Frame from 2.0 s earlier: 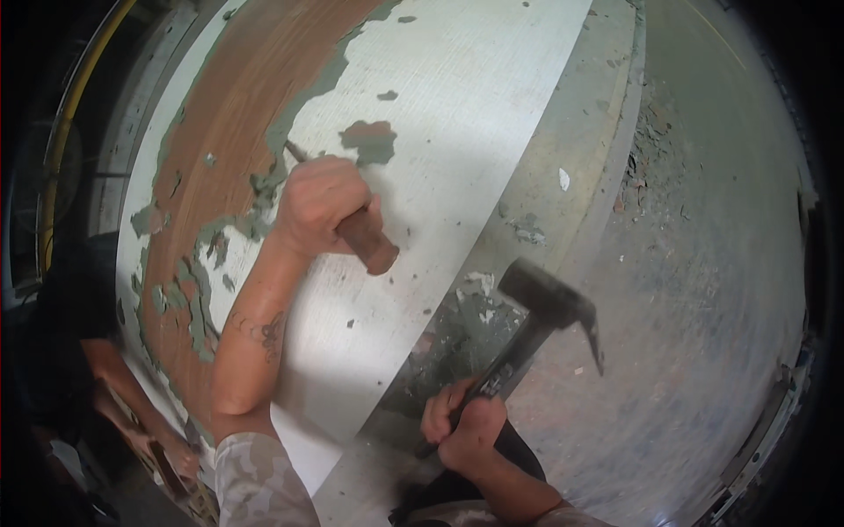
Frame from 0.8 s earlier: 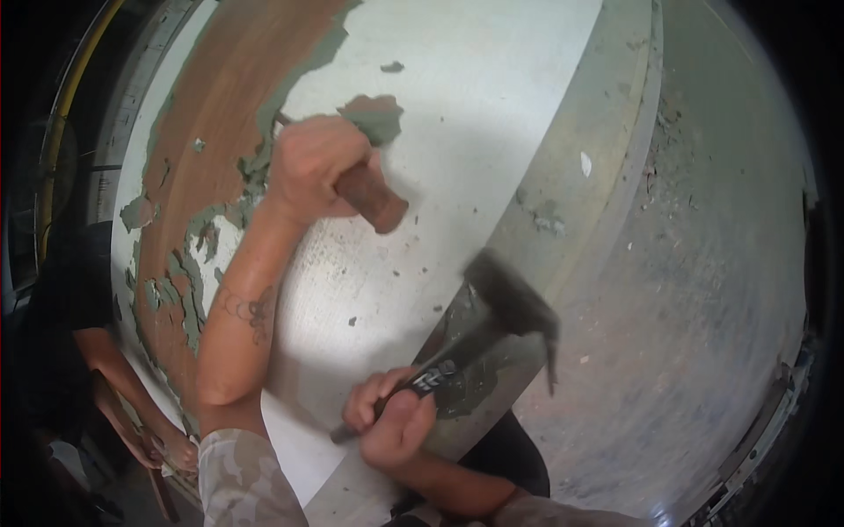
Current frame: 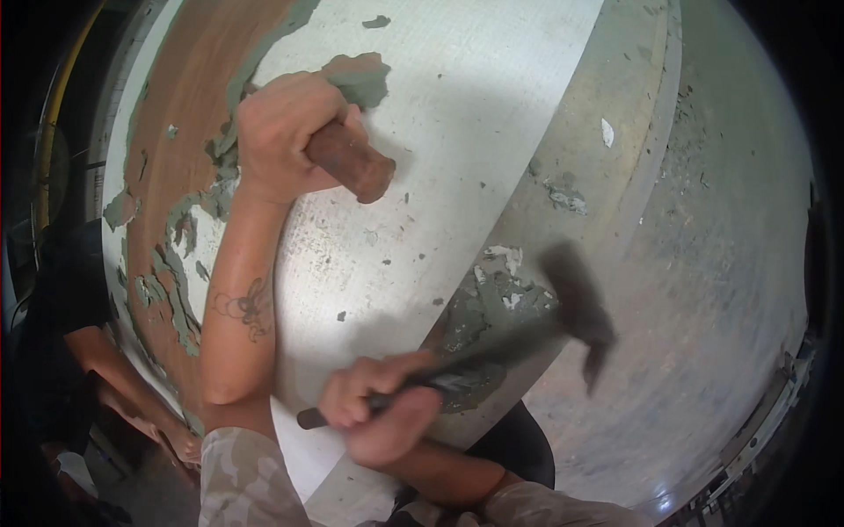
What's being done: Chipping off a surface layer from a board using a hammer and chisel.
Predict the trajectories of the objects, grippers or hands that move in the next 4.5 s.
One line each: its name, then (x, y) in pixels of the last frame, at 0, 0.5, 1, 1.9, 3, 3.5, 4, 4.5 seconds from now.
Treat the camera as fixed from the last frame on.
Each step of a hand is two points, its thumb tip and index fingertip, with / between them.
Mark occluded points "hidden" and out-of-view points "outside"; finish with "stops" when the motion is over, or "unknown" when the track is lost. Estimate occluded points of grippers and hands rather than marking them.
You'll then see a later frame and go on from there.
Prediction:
wooden-handled chisel: (330, 145) (321, 141) (328, 132) (335, 124) (293, 151) (274, 132) (260, 133) (289, 122)
black claw hammer: (485, 358) (477, 334) (465, 326) (446, 292) (677, 221) (683, 239) (677, 254) (686, 229)
left hand: (348, 105)/(327, 120) (339, 104)/(321, 116) (341, 101)/(326, 110) (356, 110)/(332, 107) (320, 102)/(307, 122) (286, 97)/(266, 96) (269, 100)/(265, 102) (355, 118)/(275, 130)
right hand: (381, 359)/(353, 371) (410, 359)/(368, 359) (396, 347)/(361, 358) (444, 325)/(386, 349) (673, 254)/(630, 269) (687, 265)/(652, 225) (680, 271)/(652, 241) (684, 246)/(658, 257)

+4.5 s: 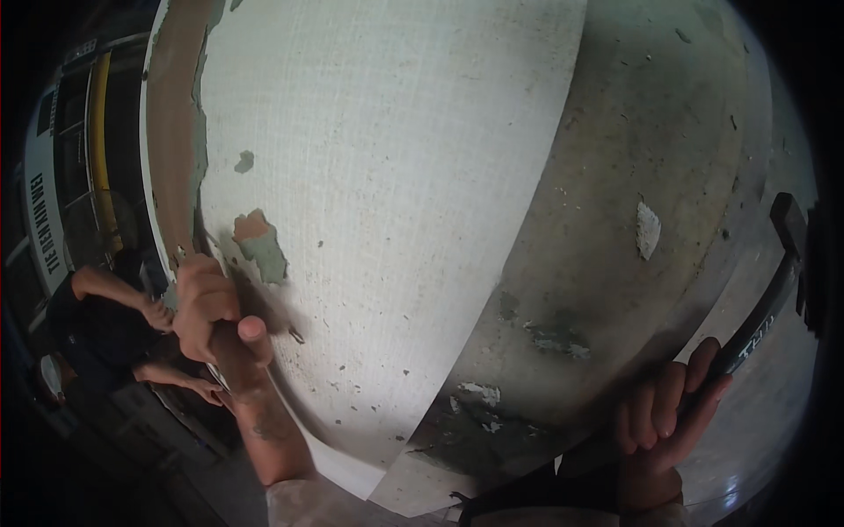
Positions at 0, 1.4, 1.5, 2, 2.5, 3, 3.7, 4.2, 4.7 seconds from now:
wooden-handled chisel: (222, 332) (247, 316) (240, 307) (242, 286) (261, 269) (283, 255) (275, 237) (273, 235) (271, 227)
black claw hammer: (746, 345) (722, 329) (735, 327) hidden (518, 496) (555, 477) (474, 477) (443, 443) (473, 452)
left hand: (262, 323)/(228, 312) (265, 240)/(254, 284) (249, 231)/(243, 277) (254, 230)/(236, 273) (281, 226)/(259, 264) (296, 200)/(272, 240) (286, 179)/(263, 220) (277, 178)/(259, 212) (278, 172)/(257, 207)
right hand: (735, 371)/(693, 383) (689, 363)/(659, 377) (697, 377)/(666, 389) unknown

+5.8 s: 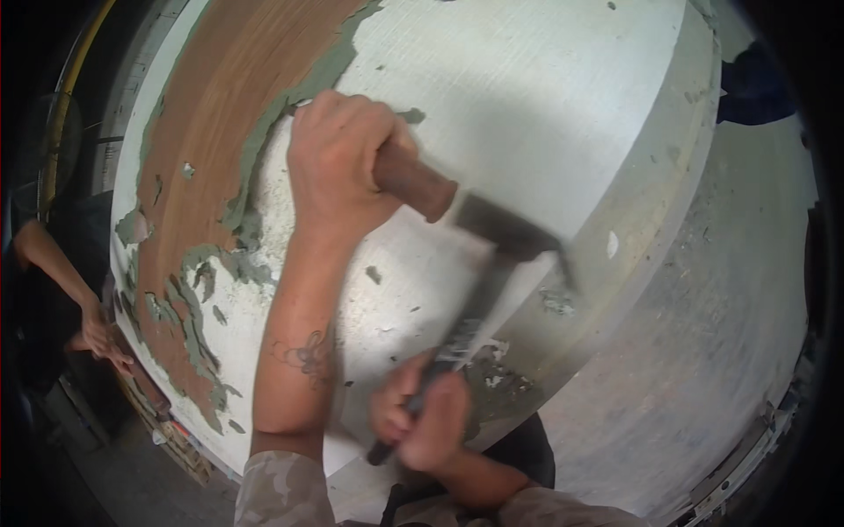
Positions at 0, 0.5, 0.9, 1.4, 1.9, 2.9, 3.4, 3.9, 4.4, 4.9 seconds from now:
wooden-handled chisel: (377, 163) (379, 161) (384, 164) (378, 160) (367, 157) (409, 260) (433, 206) (451, 163) (435, 139) (418, 133)
black claw hammer: (462, 332) (463, 327) (527, 342) (522, 318) (544, 302) (634, 303) (644, 345) (568, 366) (593, 353) (567, 324)
left hand: (400, 132)/(383, 148) (393, 137)/(379, 146) (397, 141)/(382, 147) (389, 128)/(376, 139) (394, 122)/(379, 135) (464, 269)/(445, 285) (468, 177)/(453, 199) (476, 137)/(470, 146) (455, 113)/(445, 124) (434, 125)/(432, 120)
right hand: (472, 377)/(409, 389) (464, 374)/(404, 379) (504, 361)/(434, 367) (501, 344)/(434, 361) (554, 340)/(478, 351) (640, 345)/(572, 355) (639, 390)/(575, 389) (552, 385)/(498, 386) (552, 374)/(491, 379) (523, 343)/(461, 359)

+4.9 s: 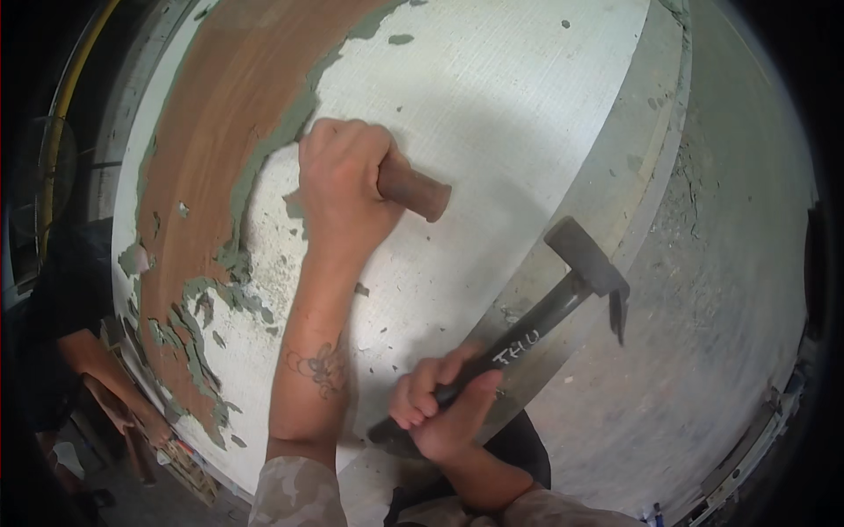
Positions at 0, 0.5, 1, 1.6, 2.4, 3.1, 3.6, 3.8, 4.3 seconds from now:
wooden-handled chisel: (377, 177) (371, 177) (367, 171) (361, 176) (350, 176) (325, 172) (315, 169) (315, 164) (323, 219)
black claw hammer: (520, 340) (497, 325) (485, 323) (430, 304) (428, 315) (609, 314) (617, 286) (617, 284) (623, 284)
left hand: (392, 167)/(387, 165) (387, 165)/(376, 165) (381, 162)/(373, 156) (376, 163)/(368, 159) (366, 167)/(355, 164) (346, 149)/(342, 156) (337, 143)/(328, 148) (339, 138)/(330, 143) (339, 204)/(336, 200)
right hand: (476, 358)/(424, 374) (472, 350)/(421, 361) (465, 351)/(413, 361) (439, 342)/(387, 362) (431, 355)/(381, 376) (606, 352)/(554, 356) (614, 312)/(575, 321) (618, 308)/(578, 323) (623, 309)/(583, 319)

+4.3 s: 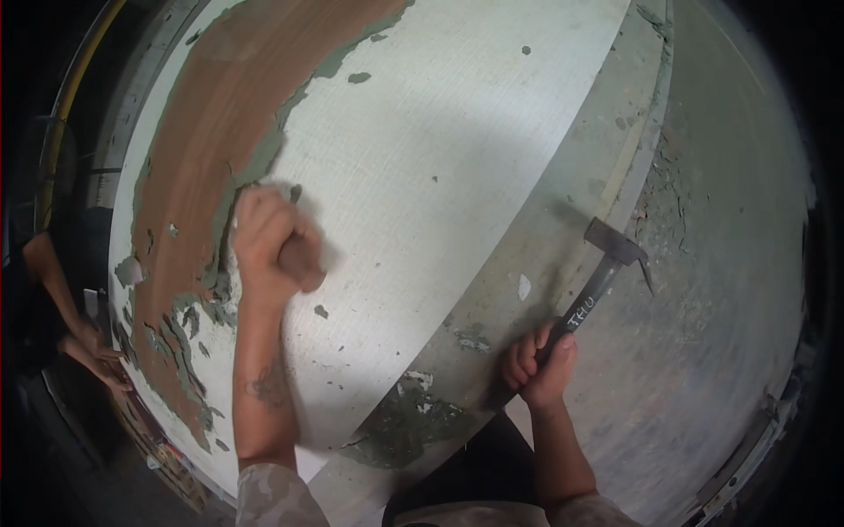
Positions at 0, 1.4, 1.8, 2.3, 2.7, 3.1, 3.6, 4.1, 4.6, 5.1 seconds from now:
wooden-handled chisel: (287, 248) (368, 179) (368, 163) (368, 167) (371, 171) (371, 178) (373, 166) (374, 163) (368, 153) (370, 153)
black claw hammer: (580, 308) (592, 313) (637, 315) (627, 321) (581, 387) (517, 343) (494, 336) (473, 307) (447, 282) (477, 297)
left hand: (303, 234)/(298, 232) (405, 150)/(391, 168) (407, 133)/(379, 148) (406, 139)/(381, 158) (409, 145)/(387, 160) (408, 156)/(388, 172) (404, 142)/(391, 155) (400, 154)/(394, 151) (395, 147)/(389, 140) (396, 148)/(389, 143)
right hand: (577, 334)/(539, 343) (587, 350)/(546, 354) (620, 374)/(575, 371) (603, 393)/(561, 381) (546, 423)/(498, 397) (490, 368)/(448, 367) (487, 367)/(441, 364) (465, 335)/(418, 352) (422, 317)/(396, 339) (471, 313)/(423, 331)

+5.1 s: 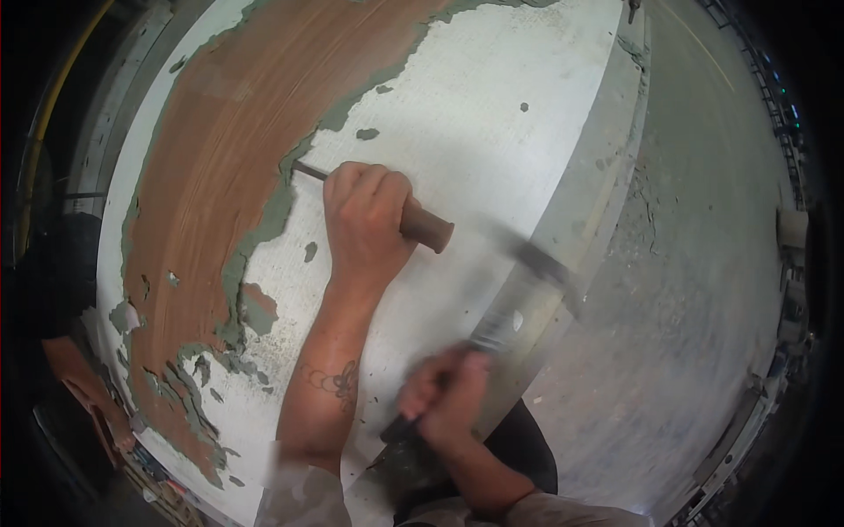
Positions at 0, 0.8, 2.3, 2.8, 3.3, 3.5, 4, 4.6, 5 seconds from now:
wooden-handled chisel: (382, 211) (379, 205) (373, 208) (371, 211) (378, 211) (369, 208) (372, 209) (358, 201) (346, 199)
black claw hammer: (485, 337) (454, 325) (480, 346) (486, 356) (492, 358) (454, 329) (454, 317) (573, 362) (590, 380)
left hand: (405, 204)/(403, 204) (398, 200)/(396, 201) (393, 200)/(387, 196) (393, 201)/(386, 195) (404, 201)/(398, 195) (395, 202)/(388, 195) (394, 202)/(387, 197) (381, 200)/(376, 196) (377, 198)/(368, 193)
right hand: (483, 352)/(440, 369) (448, 348)/(412, 372) (465, 361)/(409, 379) (485, 379)/(422, 386) (463, 378)/(412, 389) (460, 358)/(410, 381) (474, 354)/(427, 382) (576, 380)/(552, 403) (593, 393)/(574, 418)

